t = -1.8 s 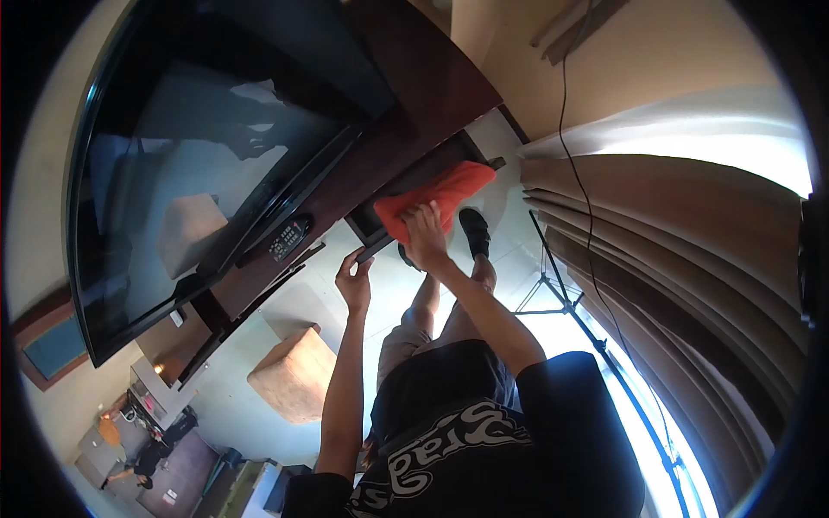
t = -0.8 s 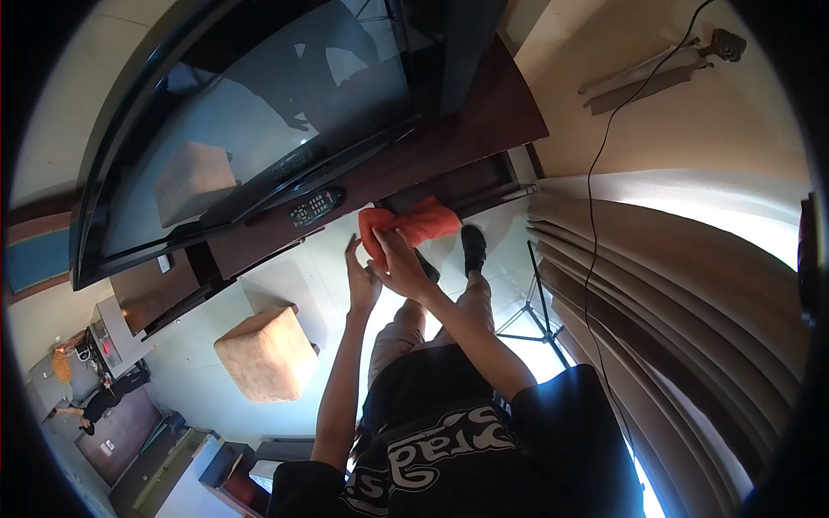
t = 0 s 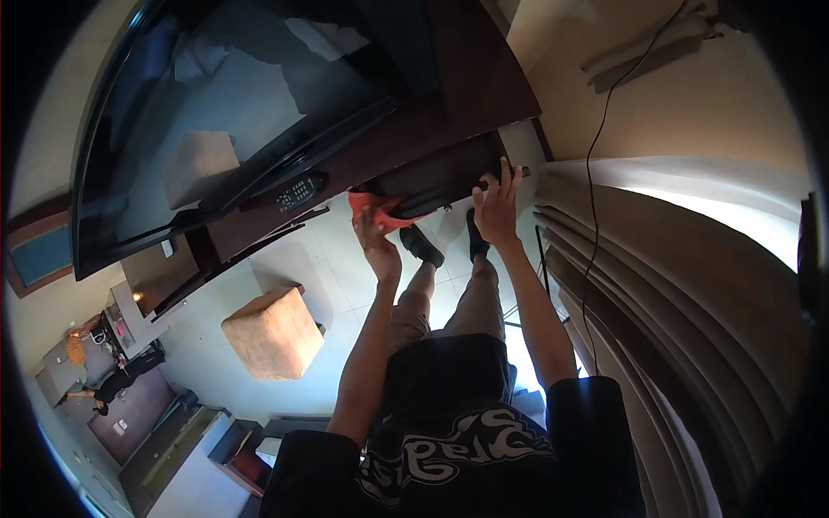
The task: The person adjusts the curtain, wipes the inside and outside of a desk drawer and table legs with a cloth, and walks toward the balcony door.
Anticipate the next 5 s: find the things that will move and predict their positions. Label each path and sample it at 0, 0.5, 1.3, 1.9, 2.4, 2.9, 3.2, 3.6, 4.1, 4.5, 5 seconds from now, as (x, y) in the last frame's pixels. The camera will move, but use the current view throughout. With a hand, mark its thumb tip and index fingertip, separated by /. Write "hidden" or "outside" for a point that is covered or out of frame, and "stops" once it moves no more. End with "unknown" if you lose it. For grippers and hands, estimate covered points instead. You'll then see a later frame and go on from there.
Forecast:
orange cleaning cloth: (377, 212) (377, 228) (386, 230) (395, 251) (470, 250) (457, 251) (453, 235) (472, 256) (480, 241) (445, 193) (443, 194)
dark wooden desk drawer with metal knob: (430, 185) (433, 186) (434, 182) (435, 178) (435, 175) (435, 175) (435, 175) (435, 175) (437, 173) stops
left hand: (380, 224)/(375, 210) (360, 228)/(362, 217) (353, 224)/(360, 216) (371, 269)/(387, 261) (452, 243)/(461, 235) (441, 226)/(454, 225) (441, 250)/(458, 247) (450, 249)/(456, 223) (385, 205)/(382, 188) stops
right hand: (477, 188)/(487, 177) (478, 187)/(487, 176) (476, 186)/(485, 174) (472, 176)/(483, 162) (483, 262)/(471, 251) (478, 279)/(485, 260) (501, 277)/(471, 272) (502, 261)/(492, 241) (491, 225)/(478, 216) (429, 177)/(428, 174) (418, 190)/(428, 181)

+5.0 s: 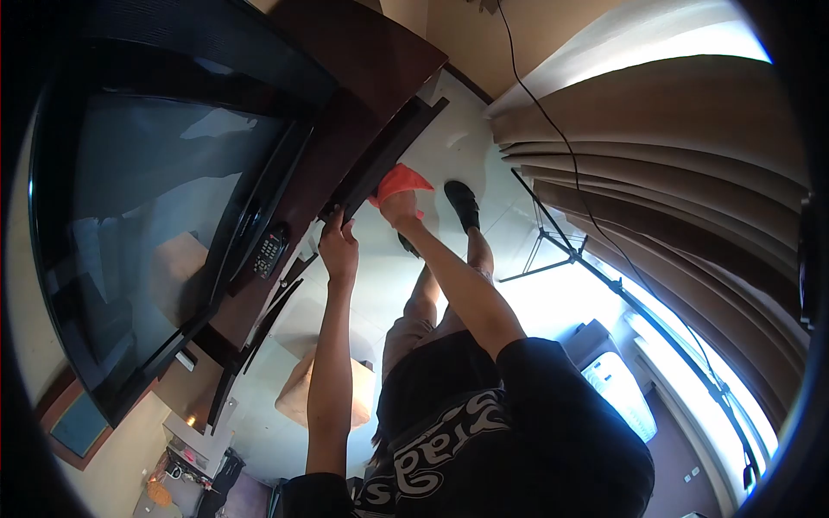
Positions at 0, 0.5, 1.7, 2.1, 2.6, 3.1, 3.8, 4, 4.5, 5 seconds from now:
orange cleaning cloth: (400, 183) (402, 182) (446, 116) (440, 122) (435, 125) (372, 203) (368, 204) (381, 199) (389, 185) (395, 185)
left hand: (349, 222)/(341, 208) (349, 220)/(340, 206) (349, 219)/(343, 206) (348, 220)/(342, 207) (349, 219)/(340, 206) (347, 219)/(341, 204) (326, 224)/(339, 210) (331, 223)/(337, 209) stops
right hand: (374, 192)/(380, 179) (378, 186)/(384, 170) (450, 105)/(465, 98) (445, 115)/(428, 111) (436, 121)/(421, 118) (372, 185)/(365, 173) (364, 202)/(354, 191) (362, 200)/(349, 196) (369, 184)/(357, 172) (377, 181)/(363, 174)

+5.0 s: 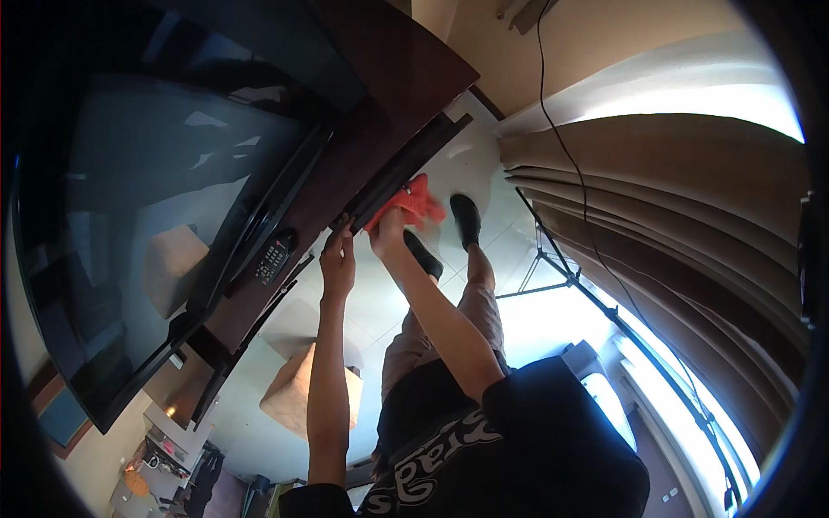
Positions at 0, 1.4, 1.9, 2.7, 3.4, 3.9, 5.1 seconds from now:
orange cleaning cloth: (409, 202) (459, 140) (464, 136) (412, 290) (371, 333) (372, 320) (418, 397)
dark wooden desk drawer with metal knob: (398, 172) (401, 172) (401, 170) (393, 179) (381, 171) stops
left hand: (348, 233)/(350, 219) (356, 233)/(351, 218) (355, 235)/(353, 217) (402, 299)/(400, 290) (360, 333)/(355, 324) (353, 328)/(358, 315) (331, 375)/(334, 366)
right hand: (391, 196)/(378, 187) (461, 141)/(446, 139) (463, 134)/(451, 132) (410, 270)/(405, 265) (385, 176)/(390, 174) (382, 172)/(387, 169) (460, 362)/(447, 377)

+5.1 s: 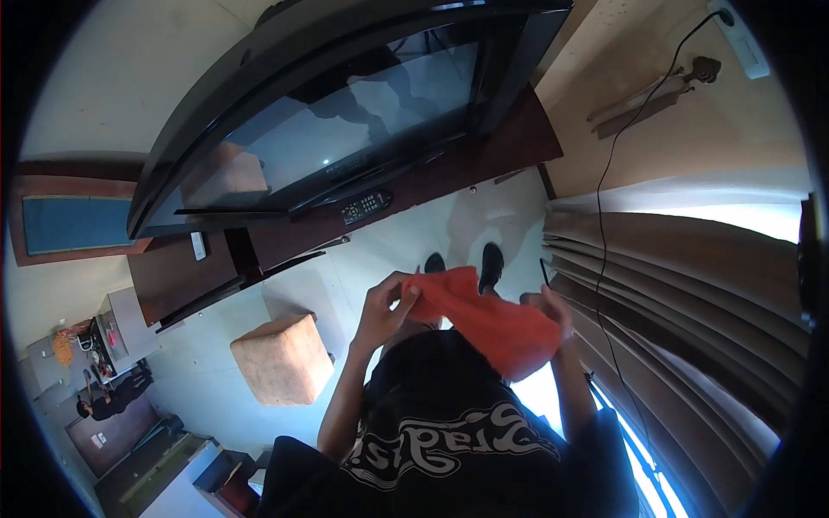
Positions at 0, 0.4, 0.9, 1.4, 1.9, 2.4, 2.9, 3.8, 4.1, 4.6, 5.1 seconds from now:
orange cleaning cloth: (484, 319) (468, 332) (498, 331) (511, 300) (534, 269) (557, 193) (542, 165) (548, 158) (535, 168) (542, 157) (531, 173)
left hand: (417, 287)/(419, 284) (434, 291)/(437, 290) (456, 286)/(464, 284) (475, 289)/(474, 285) (453, 229)/(455, 214) (431, 200)/(428, 186) (433, 199)/(430, 187) (434, 198)/(431, 188) (434, 197)/(432, 187) (438, 195)/(435, 186) (448, 197)/(444, 187)
right hand: (530, 291)/(515, 303) (479, 315)/(468, 319) (502, 320)/(492, 316) (510, 305)/(505, 293) (521, 277)/(527, 267) (548, 184)/(559, 178) (532, 156)/(543, 154) (534, 150)/(546, 146) (528, 160)/(537, 156) (529, 149)/(545, 143) (520, 163)/(538, 156)

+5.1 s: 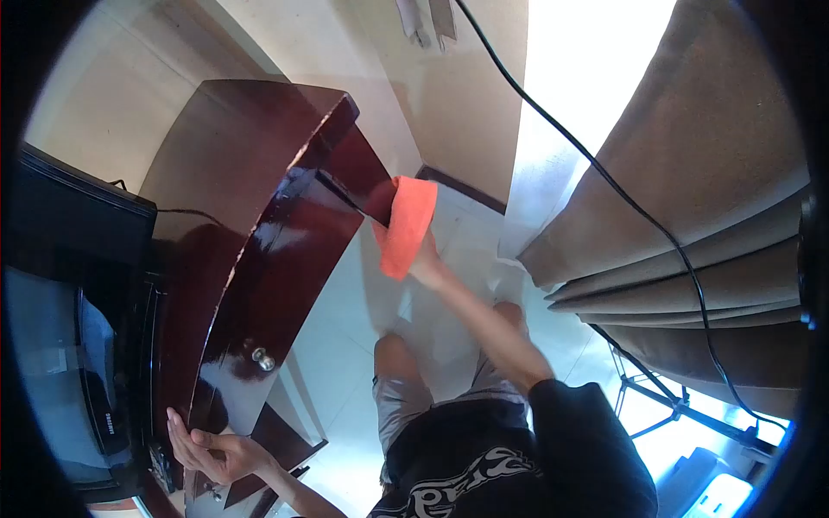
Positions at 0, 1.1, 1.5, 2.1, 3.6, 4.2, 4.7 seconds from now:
orange cleaning cloth: (407, 225) (420, 247) (425, 255) (438, 246) (434, 253) (431, 327) (358, 281)
left hand: (187, 429)/(173, 413) (196, 429)/(179, 412) (194, 427)/(176, 408) (196, 427)/(175, 416) (371, 352)/(370, 343) (414, 333)/(417, 330) (325, 295)/(331, 268)
right hand: (372, 226)/(389, 188) (390, 248)/(399, 226) (406, 253)/(411, 238) (416, 249)/(410, 243) (433, 268)/(429, 253) (430, 294)/(428, 303) (433, 224)/(424, 212)

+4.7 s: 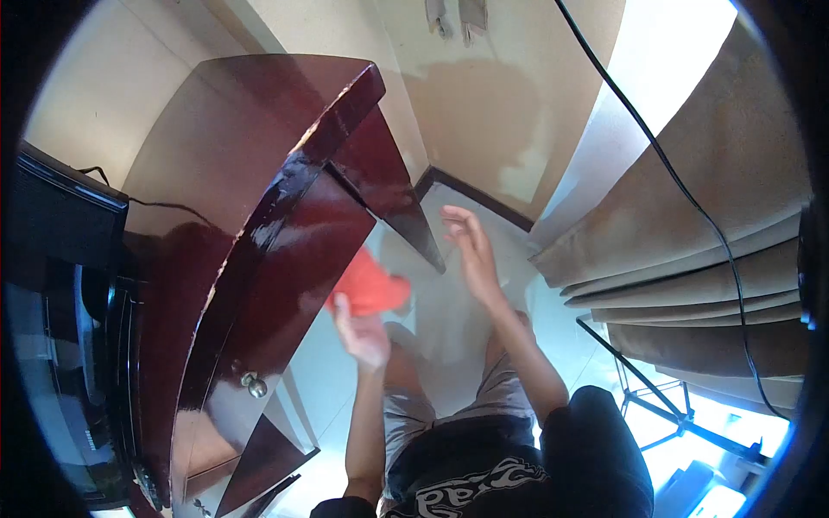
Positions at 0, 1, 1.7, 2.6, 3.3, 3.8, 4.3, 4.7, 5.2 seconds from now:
orange cleaning cloth: (369, 287) (420, 253) (406, 253) (423, 258) (399, 248) (419, 258) (470, 316) (428, 389) (371, 441)
left hand: (331, 303)/(338, 270) (440, 252)/(441, 251) (415, 259)/(400, 242) (440, 268)/(442, 261) (410, 256)/(410, 253) (441, 269)/(441, 267) (459, 316)/(458, 312) (415, 395)/(415, 386) (352, 451)/(358, 431)
right hand: (457, 225)/(446, 211) (506, 305)/(504, 296) (511, 301)/(511, 293) (503, 306)/(501, 303) (509, 304)/(507, 302) (511, 305)/(507, 301) (530, 302)/(527, 300) (523, 315)/(520, 311) (550, 370)/(550, 361)

